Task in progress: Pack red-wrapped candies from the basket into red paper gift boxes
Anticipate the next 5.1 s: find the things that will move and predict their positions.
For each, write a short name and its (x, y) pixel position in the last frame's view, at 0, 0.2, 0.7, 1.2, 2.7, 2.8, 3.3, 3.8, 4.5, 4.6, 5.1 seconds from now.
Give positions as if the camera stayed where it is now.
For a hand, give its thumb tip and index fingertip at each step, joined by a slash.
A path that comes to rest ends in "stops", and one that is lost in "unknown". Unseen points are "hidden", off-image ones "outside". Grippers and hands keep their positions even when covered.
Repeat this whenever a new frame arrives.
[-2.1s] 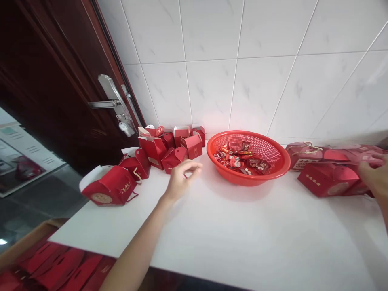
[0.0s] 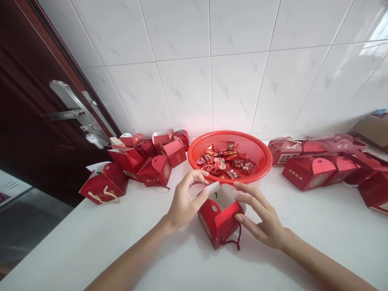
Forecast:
red gift box with red cord handle: (221, 217) (220, 218) (220, 218) (220, 218) (211, 217) (212, 217) (211, 221) (216, 220) (213, 218) (212, 220) (216, 219)
left hand: (206, 188)/(204, 185) (209, 195)/(212, 195) (213, 197)/(216, 193) (213, 201)/(215, 186) (189, 228)/(203, 190) (191, 232)/(203, 188) (191, 238)/(202, 186) (197, 229)/(205, 183) (193, 237)/(203, 184) (191, 242)/(203, 186) (193, 241)/(206, 185)
right hand: (239, 213)/(235, 202) (236, 214)/(232, 202) (235, 215)/(231, 202) (236, 217)/(230, 205) (234, 222)/(230, 215) (233, 224)/(226, 210) (241, 223)/(227, 228) (243, 249)/(229, 232) (235, 236)/(223, 237) (235, 244)/(222, 243) (238, 239)/(226, 241)

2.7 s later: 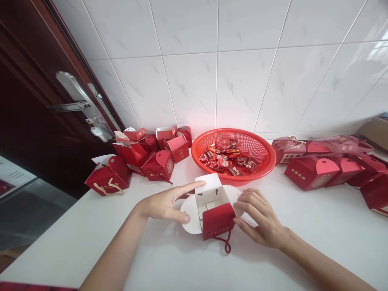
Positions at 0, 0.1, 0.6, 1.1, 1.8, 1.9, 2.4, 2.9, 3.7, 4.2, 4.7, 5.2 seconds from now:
left hand: (193, 220)/(206, 184) (195, 224)/(206, 183) (194, 230)/(205, 182) (200, 222)/(209, 178) (197, 229)/(206, 179) (195, 234)/(207, 182) (198, 232)/(210, 180) (199, 219)/(205, 175) (198, 194)/(206, 175) (186, 169)/(189, 175) (196, 171)/(197, 178) (199, 167)/(200, 175)
right hand: (237, 216)/(233, 210) (236, 218)/(229, 205) (244, 218)/(230, 222) (246, 242)/(232, 226) (238, 230)/(226, 230) (237, 237)/(225, 236) (241, 232)/(228, 234) (228, 229)/(223, 221) (240, 147)/(236, 142) (216, 172)/(207, 151) (220, 157)/(219, 155) (221, 153)/(218, 151)

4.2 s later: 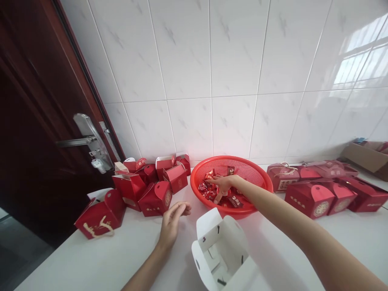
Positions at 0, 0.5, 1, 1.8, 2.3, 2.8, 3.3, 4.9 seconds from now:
left hand: (186, 202)/(189, 208) (196, 203)/(197, 211) (200, 199)/(200, 208) (201, 201)/(202, 209) (202, 201)/(203, 209) (203, 201)/(204, 209) (204, 202)/(205, 209) (198, 199)/(202, 207)
right hand: (217, 203)/(206, 179) (220, 186)/(219, 184) (220, 181)/(217, 179) (215, 198)/(213, 193) (212, 186)/(217, 187) (213, 184)/(218, 186) (213, 176)/(214, 176) (188, 199)/(201, 202)

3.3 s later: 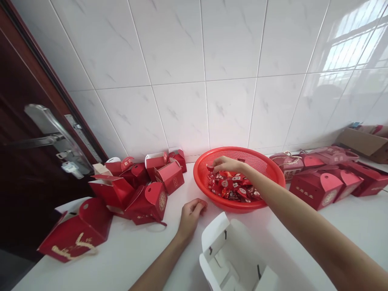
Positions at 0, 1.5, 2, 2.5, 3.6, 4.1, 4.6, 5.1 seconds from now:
red and white candy packet: hidden (197, 203) (203, 202) (204, 202) stops
left hand: (204, 202)/(206, 209) (199, 202)/(203, 209) (204, 204)/(203, 214) (206, 205)/(205, 211) (207, 206)/(207, 214) stops
right hand: (212, 172)/(214, 171) (187, 203)/(203, 204) (224, 168)/(224, 168) unknown

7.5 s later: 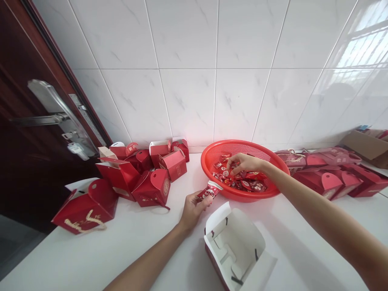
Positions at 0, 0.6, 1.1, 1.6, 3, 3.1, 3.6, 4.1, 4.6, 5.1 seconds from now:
red gift box with red cord handle: (236, 247) (236, 247) (236, 247) (236, 247) (236, 247) (236, 247) (236, 247) (236, 247) (237, 263) (238, 268)
red and white candy packet: (209, 192) (210, 192) (210, 191) (210, 192) (206, 183) (208, 184) (223, 204) (225, 261) stops
handful of red-wrapped candies: hidden hidden hidden hidden (259, 204) (260, 204) (261, 207) (266, 212) (252, 234) (247, 213)
left hand: (212, 195)/(208, 205) (212, 196)/(208, 206) (213, 196)/(209, 206) (213, 196)/(210, 206) (208, 188)/(206, 198) (210, 189)/(208, 200) (230, 214)/(221, 223) (239, 252)/(233, 243) (232, 284)/(240, 239) outside/(240, 243)
right hand: (231, 176)/(228, 172) (231, 163)/(235, 163) (224, 163)/(225, 163) unknown

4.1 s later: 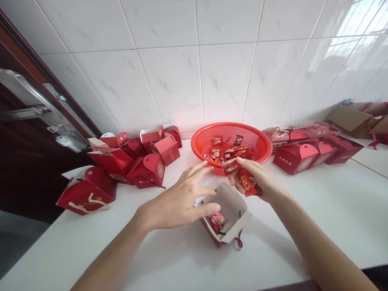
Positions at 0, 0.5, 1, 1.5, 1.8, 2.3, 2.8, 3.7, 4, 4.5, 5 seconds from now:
red gift box with red cord handle: (224, 217) (220, 219) (221, 223) (222, 220) (222, 220) (223, 222) (221, 220) (218, 217) (219, 214) (219, 215) (215, 213)
handful of red-wrapped candies: (246, 180) (234, 197) (229, 182) (235, 173) (228, 179) (223, 221) (223, 221) hidden hidden hidden hidden
left hand: (219, 209)/(217, 206) (213, 231)/(222, 201) (212, 239)/(223, 204) (214, 240)/(224, 195) (214, 240)/(226, 198) (214, 240)/(224, 196) (211, 234)/(219, 195) (217, 243)/(223, 207) (222, 219)/(216, 194) (224, 222)/(225, 187) (220, 203)/(209, 190)
right hand: (235, 157)/(232, 177) (217, 201)/(226, 214) (212, 193)/(208, 202) (218, 177)/(209, 182) (215, 181)/(201, 188) (222, 194)/(216, 201) (238, 209)/(224, 197) (226, 200)/(229, 186) (225, 201)/(228, 188) (224, 218)/(220, 208) (226, 196)/(226, 195)

